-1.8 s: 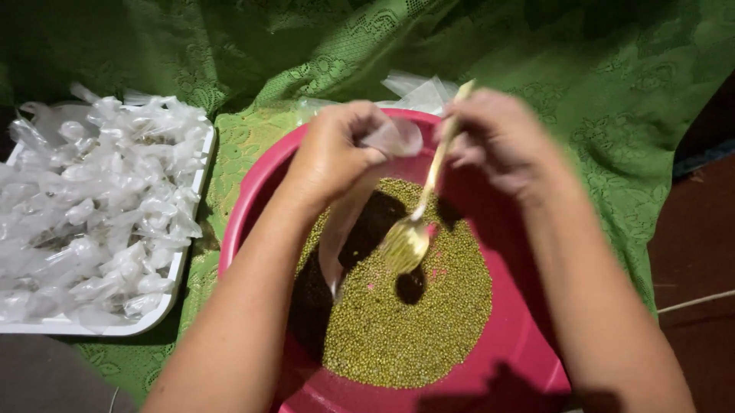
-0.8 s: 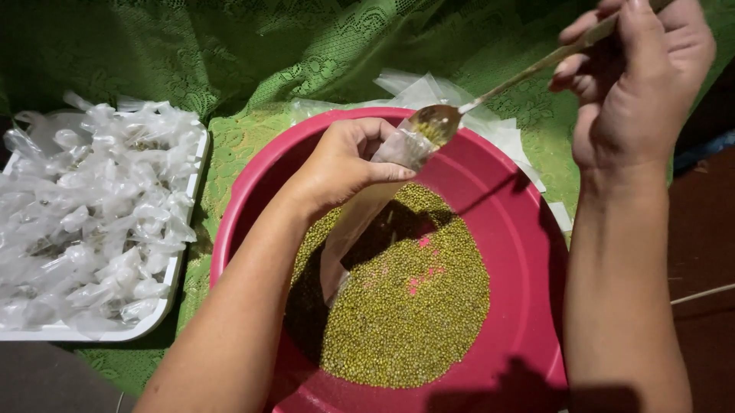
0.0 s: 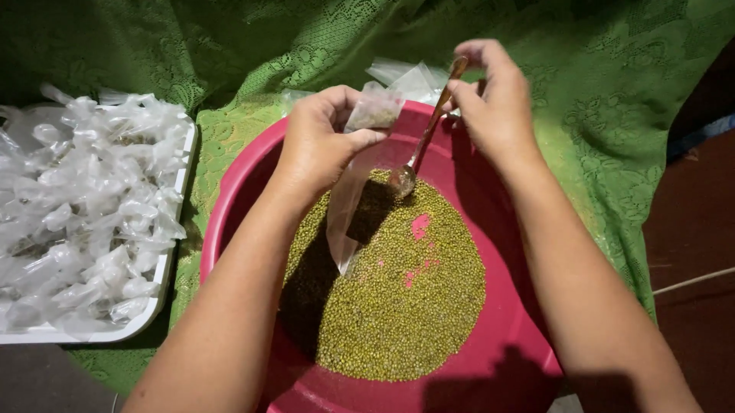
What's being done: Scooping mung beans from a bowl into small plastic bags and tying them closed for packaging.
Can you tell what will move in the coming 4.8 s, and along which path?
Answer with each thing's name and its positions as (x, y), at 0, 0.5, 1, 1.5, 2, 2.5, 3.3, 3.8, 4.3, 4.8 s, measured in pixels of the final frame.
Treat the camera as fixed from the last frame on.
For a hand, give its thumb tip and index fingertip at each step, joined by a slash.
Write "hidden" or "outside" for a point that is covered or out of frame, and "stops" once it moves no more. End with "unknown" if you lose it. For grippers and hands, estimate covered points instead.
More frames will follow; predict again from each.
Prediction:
small clear plastic bag: (353, 178) (397, 147) (428, 117) (431, 121) (397, 124) (396, 160) (373, 120) (387, 121) (383, 139) (393, 127)
left hand: (385, 138)/(378, 116) (415, 171)/(411, 122) (423, 158)/(426, 171) (432, 142)/(416, 155) (363, 121)/(363, 119) (405, 170)/(405, 161) (374, 110)/(376, 106) (390, 120)/(388, 120) (383, 109)/(394, 118) (394, 136)/(397, 133)
right hand: (459, 84)/(457, 62) (426, 103)/(431, 100) (504, 21)/(502, 27) (481, 38)/(481, 91) (445, 84)/(455, 127) (394, 101)/(399, 132) (378, 136)/(387, 117) (401, 120)/(400, 126) (396, 124)/(388, 110) (415, 102)/(409, 104)

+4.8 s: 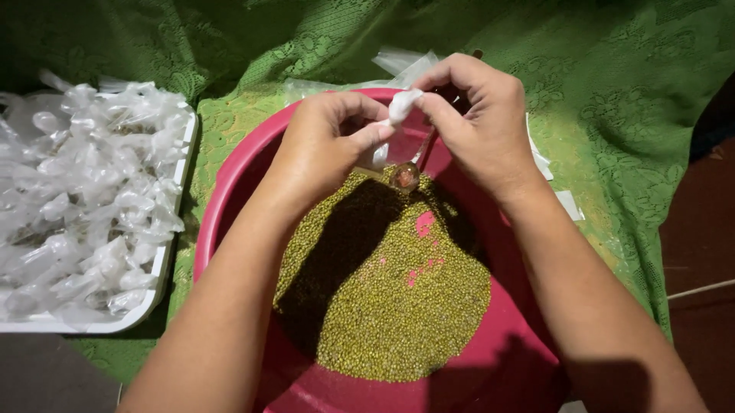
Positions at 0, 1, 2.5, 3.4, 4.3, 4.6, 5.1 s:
small clear plastic bag: hidden hidden (431, 155) (392, 223) (378, 229) (382, 223) (377, 228)
left hand: (394, 130)/(397, 127) (192, 42)/(162, 1) (436, 113)/(437, 110) (429, 166)/(424, 137) (415, 197)/(395, 179) (429, 180)/(420, 135) (422, 181)/(403, 165)
right hand: (417, 94)/(411, 96) (559, 89)/(549, 85) (430, 288)/(444, 299) (446, 152)/(436, 116) (429, 147)/(439, 149) (427, 152)/(436, 152) (434, 146)/(442, 150)

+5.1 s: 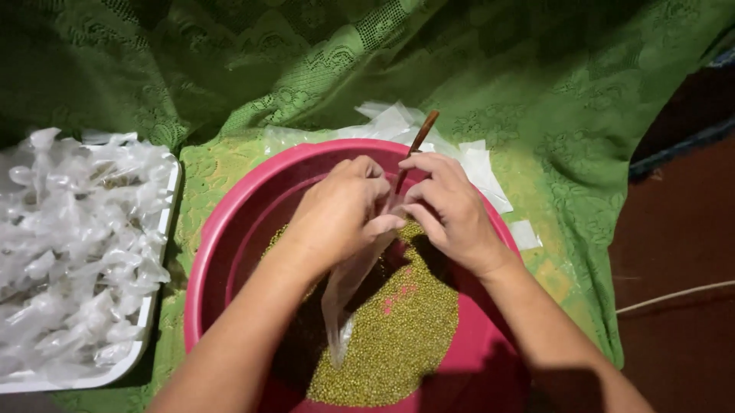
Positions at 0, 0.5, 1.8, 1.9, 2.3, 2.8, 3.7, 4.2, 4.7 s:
long gold spoon: (404, 170) (404, 170) (396, 181) (390, 211) (404, 263) (482, 140) (487, 236) (511, 271) (511, 271)
small clear plastic bag: (354, 273) (357, 253) (324, 253) (322, 255) (325, 256) (335, 257) (348, 245) (353, 243) (370, 221)
left hand: (394, 228)/(376, 215) (383, 210)/(373, 205) (361, 227)/(355, 206) (359, 231)/(355, 213) (371, 239)/(370, 223) (369, 244)/(379, 235) (394, 236)/(388, 216) (392, 234)/(388, 211) (395, 246)/(392, 225)
right hand: (403, 199)/(410, 202) (407, 210)/(416, 214) (399, 154)/(394, 160) (395, 175)/(392, 187) (417, 218)/(409, 225) (537, 82)/(526, 86) (518, 214)/(534, 184) (381, 225)/(380, 220) (404, 190)/(409, 192)

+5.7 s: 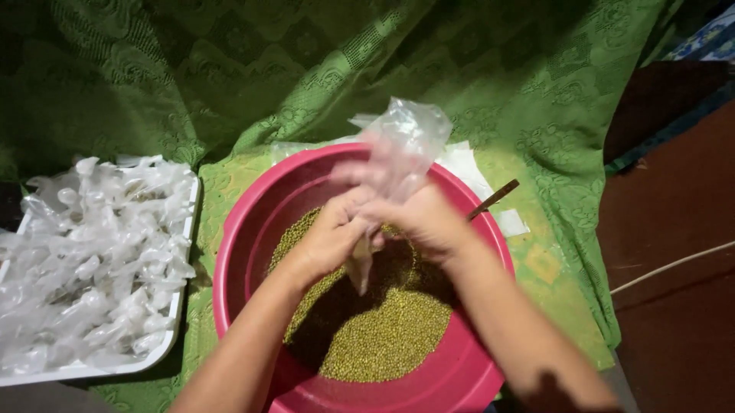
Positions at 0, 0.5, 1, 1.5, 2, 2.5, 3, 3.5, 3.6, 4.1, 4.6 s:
small clear plastic bag: (388, 189) (402, 207) (357, 198) (368, 225) (360, 221) (372, 203) (339, 203) (349, 199) (350, 201) (355, 203) (340, 183)
left hand: (381, 217)/(389, 223) (404, 221)/(392, 239) (334, 187)/(331, 183) (373, 225)/(367, 225) (375, 223)/(371, 212) (371, 202)/(372, 195) (344, 190)/(349, 191) (344, 188)/(352, 196) (345, 186)/(353, 202) (363, 189)/(367, 198) (340, 180)/(344, 178)
right hand: (360, 189)/(354, 175) (429, 148)/(417, 171) (396, 183)/(400, 200) (365, 180)/(369, 194) (370, 187)/(368, 190) (395, 176)/(394, 163) (355, 205)/(344, 177) (363, 195)/(354, 180) (362, 192)/(354, 179) (371, 182)/(373, 180) (342, 215)/(345, 202)

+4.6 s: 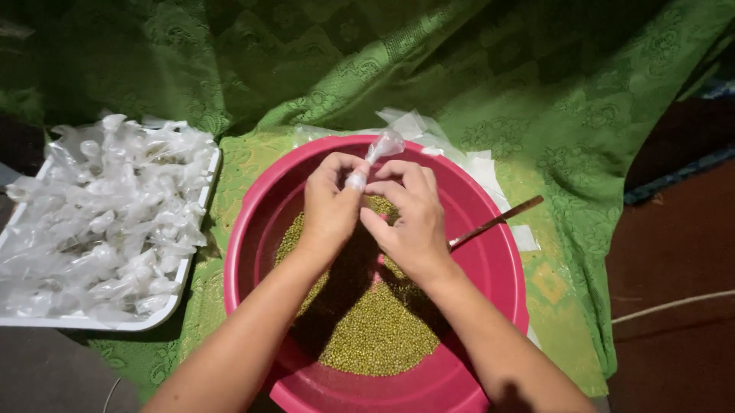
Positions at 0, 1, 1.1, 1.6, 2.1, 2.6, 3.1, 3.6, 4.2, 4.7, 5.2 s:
small clear plastic bag: (364, 172) (378, 189) (377, 190) (381, 193) (93, 122) hidden hidden hidden hidden hidden hidden
small clear plastic bag: hidden hidden hidden hidden hidden hidden (410, 121) (409, 112) (395, 219) (389, 275) (384, 286)
left hand: (365, 169)/(369, 169) (375, 175)/(383, 185) (375, 179)/(382, 190) (379, 217)/(382, 203) (99, 130)/(81, 131) (331, 160)/(313, 116) (370, 186)/(367, 167) (382, 183)/(387, 189) (378, 179)/(377, 195) (384, 216)/(382, 228) (394, 263)/(385, 262)
right hand: (362, 205)/(367, 192) (385, 194)/(381, 176) (386, 193)/(378, 181) (403, 184)/(401, 177) (570, 128)/(573, 114) (427, 123)/(429, 104) (424, 108)/(424, 105) (434, 96)/(432, 93) (369, 310)/(372, 313) (361, 350)/(368, 355) (342, 385)/(354, 381)

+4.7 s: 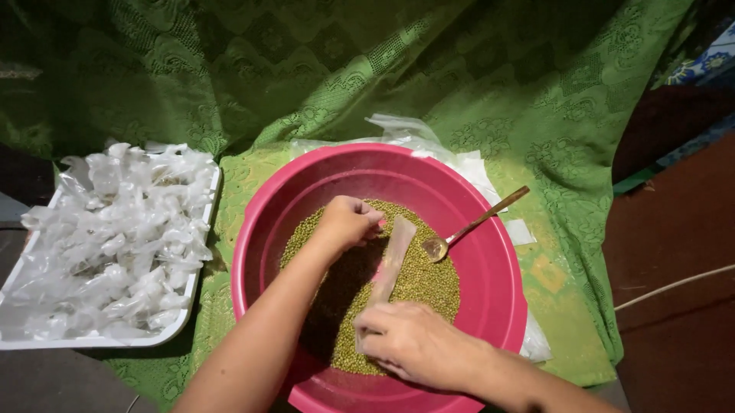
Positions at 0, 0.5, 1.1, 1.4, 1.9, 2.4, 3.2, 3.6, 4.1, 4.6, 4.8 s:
long gold spoon: (475, 224) (475, 224) (477, 220) (467, 226) (448, 255) (510, 171) (500, 202) (433, 269) (512, 153) (517, 119) (451, 181)
small clear plastic bag: (387, 273) (383, 285) (371, 276) (358, 267) (356, 264) (363, 269) (353, 255) (351, 254) (355, 251) (355, 232) (353, 229)
left hand: (380, 220)/(378, 231) (393, 265)/(384, 264) (404, 240)/(393, 227) (385, 225)/(379, 216) (387, 227)/(388, 208) (399, 240)/(397, 223) (399, 223)/(397, 204) (397, 220)/(399, 200) (400, 224)/(397, 206) (394, 205)/(391, 187) (390, 198)/(386, 172)
right hand: (364, 347)/(372, 350) (349, 379)/(359, 374) (498, 206)/(525, 170) (502, 192)/(487, 198) (491, 203)/(478, 208) (579, 122)/(568, 127) (557, 141)/(547, 158) (455, 220)/(445, 229) (591, 97)/(579, 106) (609, 56)/(591, 74) (480, 129)/(471, 137)

